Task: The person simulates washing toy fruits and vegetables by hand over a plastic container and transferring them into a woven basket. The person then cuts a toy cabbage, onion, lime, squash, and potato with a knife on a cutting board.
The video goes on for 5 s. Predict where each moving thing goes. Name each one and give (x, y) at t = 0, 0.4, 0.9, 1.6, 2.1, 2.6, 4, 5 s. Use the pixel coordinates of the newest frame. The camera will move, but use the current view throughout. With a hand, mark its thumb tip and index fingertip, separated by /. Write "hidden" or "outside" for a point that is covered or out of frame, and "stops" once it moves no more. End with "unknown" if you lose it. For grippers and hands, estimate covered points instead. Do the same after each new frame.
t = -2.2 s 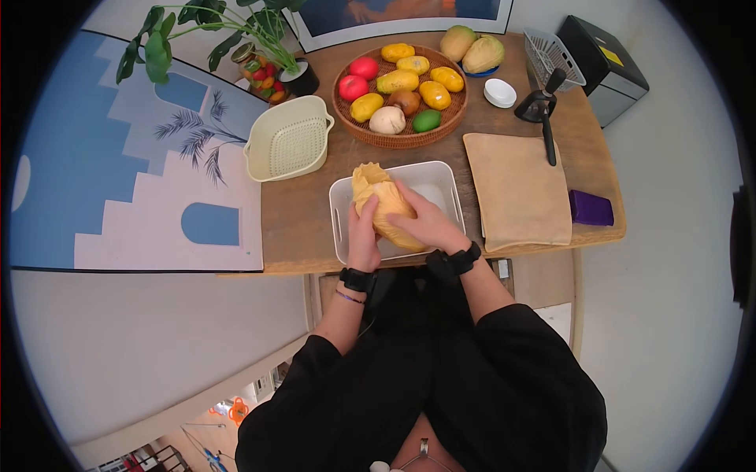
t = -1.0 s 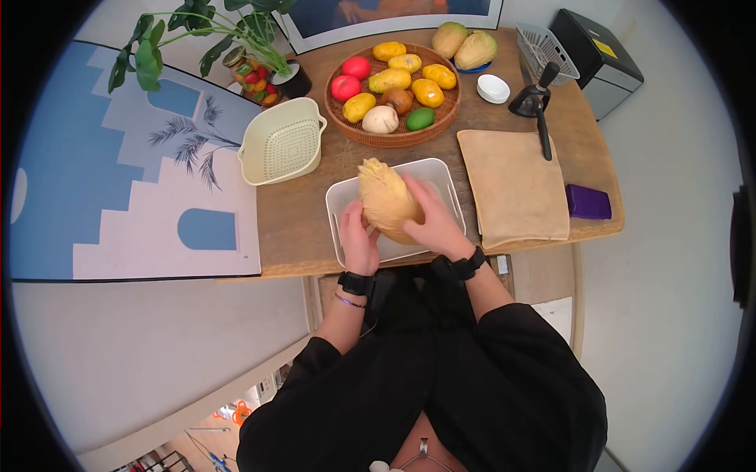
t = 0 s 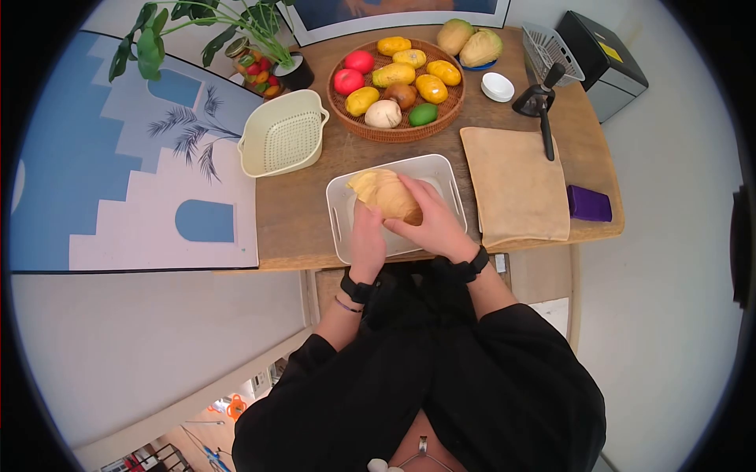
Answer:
pale yellow toy cabbage: (386, 197) (381, 208) (388, 207) (388, 202) (388, 203) (392, 198) (283, 142) (282, 135)
left hand: (361, 203)/(370, 188) (353, 198)/(339, 184) (396, 206)/(386, 185) (380, 201)/(367, 179) (367, 195)/(365, 187) (350, 193)/(365, 180) (268, 151)/(259, 149) (338, 206)/(331, 178)
right hand: (391, 221)/(403, 175) (388, 227)/(390, 176) (382, 231)/(381, 176) (416, 189)/(417, 187) (402, 243)/(408, 188) (420, 191)/(405, 203) (408, 206)/(404, 189) (441, 192)/(433, 187)

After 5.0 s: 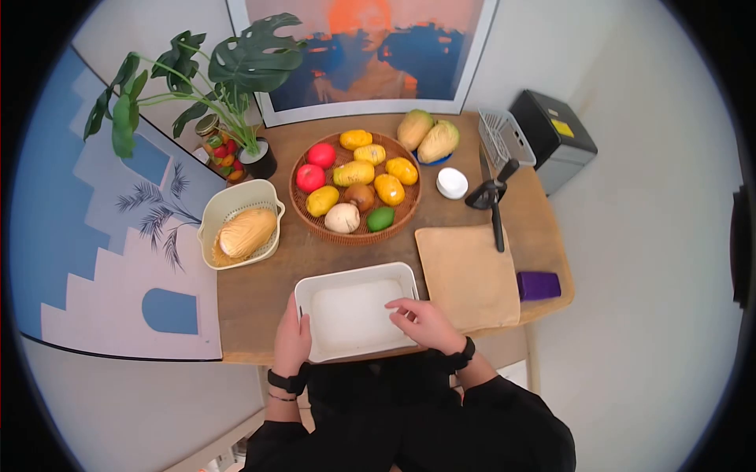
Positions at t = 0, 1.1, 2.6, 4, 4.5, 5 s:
green-tipped yellow toy cabbage: (438, 142) (451, 140) (479, 134) (375, 320) (384, 308) (383, 299)
white plastic container: (358, 312) (358, 311) (249, 323) stops
black-handled kitchen knife: (494, 205) (494, 205) (494, 205) (494, 205) (489, 208) (557, 320)
left hand: (303, 319)/(295, 291) (304, 319)/(294, 290) (412, 323)/(400, 318) (343, 336)/(331, 319) (371, 313)/(372, 300) (380, 317)/(376, 291)
right hand: (400, 311)/(392, 305) (432, 158)/(430, 151) (488, 148)/(497, 138) (460, 272)/(464, 262) (488, 245)/(494, 245) (528, 349)/(530, 341)

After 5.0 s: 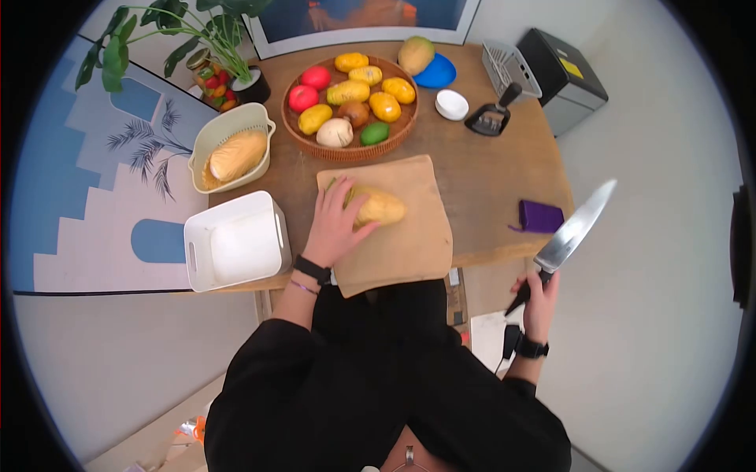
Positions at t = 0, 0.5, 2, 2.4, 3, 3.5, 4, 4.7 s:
black-handled kitchen knife: (563, 244) (477, 211) (404, 220) (388, 227) (426, 220) (423, 214) (414, 212) (418, 221)
left hand: (369, 223)/(364, 194) (374, 228)/(368, 178) (370, 242)/(349, 188) stops
right hand: (532, 269)/(534, 261) (456, 246)/(468, 220) (404, 268)/(409, 242) (391, 272)/(393, 239) (412, 253)/(415, 229) (410, 254)/(419, 224) (406, 264)/(417, 223) (412, 262)/(424, 234)

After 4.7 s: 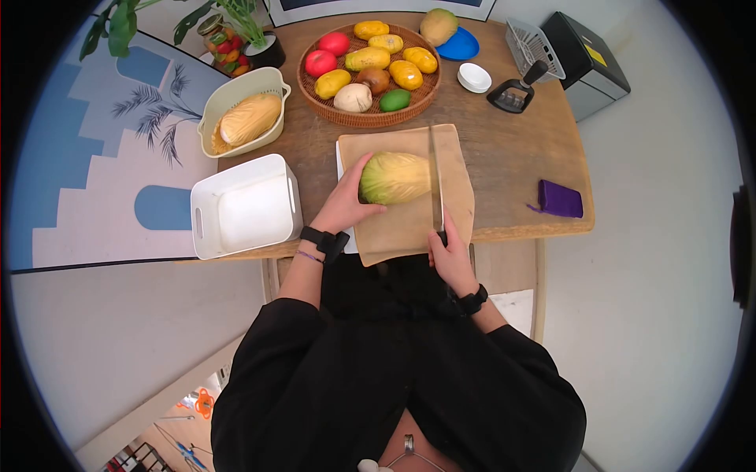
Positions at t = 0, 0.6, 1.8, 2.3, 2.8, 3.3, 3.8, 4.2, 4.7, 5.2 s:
green-tipped yellow toy cabbage: (397, 177) (397, 178) (396, 174) (391, 161) (394, 153) (388, 146) (386, 169) (385, 180) (380, 182) (229, 116)
black-handled kitchen knife: (437, 191) (444, 191) (382, 196) (487, 203) (460, 190) (452, 193) (434, 190) (420, 180) (450, 178) (416, 193)
left hand: (382, 210)/(370, 153) (382, 209)/(369, 153) (382, 207)/(355, 158) (386, 182)/(354, 149) (394, 167)/(375, 131) (379, 152)/(372, 135) (359, 166)/(386, 167) (358, 175)/(388, 176) (354, 195)/(376, 184) (230, 145)/(204, 110)
right hand: (431, 233)/(443, 205) (434, 241)/(448, 204) (392, 253)/(392, 209) (471, 217)/(466, 219) (445, 227)/(441, 216) (463, 242)/(467, 208) (456, 235)/(459, 202) (460, 221)/(457, 188) (449, 221)/(458, 189) (422, 248)/(426, 216)

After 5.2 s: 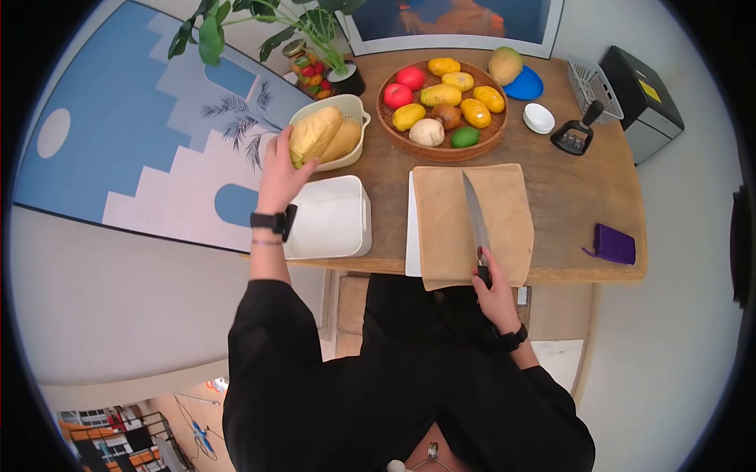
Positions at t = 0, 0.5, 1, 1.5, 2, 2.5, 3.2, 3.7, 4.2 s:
green-tipped yellow toy cabbage: (314, 136) (311, 201) (314, 217) (319, 211) (320, 209) (318, 220) (318, 210) (302, 222) (293, 192)
left hand: (313, 162)/(291, 127) (304, 223)/(295, 178) (314, 236)/(313, 202) (314, 226)/(314, 196) (334, 226)/(337, 194) (318, 233)/(331, 202) (325, 221)/(319, 187) (321, 226)/(323, 206) (270, 193)/(268, 172)

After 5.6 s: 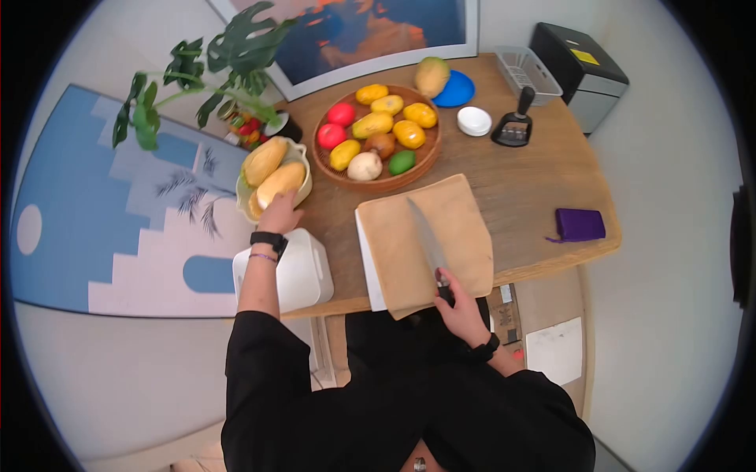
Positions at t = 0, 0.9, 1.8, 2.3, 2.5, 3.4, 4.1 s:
black-handled kitchen knife: (431, 247) (535, 253) (531, 256) (533, 251) (532, 249) (586, 215) (570, 216)
left hand: (299, 210)/(293, 190) (416, 131)/(412, 120) (446, 88)/(425, 71) (441, 224)/(422, 194) (427, 277)/(399, 238) (413, 286)/(403, 253) (550, 252)/(557, 235)
right hand: (438, 298)/(443, 268) (533, 290)/(545, 264) (529, 290)/(540, 265) (529, 293)/(541, 262) (533, 296)/(544, 262) (584, 257)/(590, 229) (573, 267)/(575, 236)

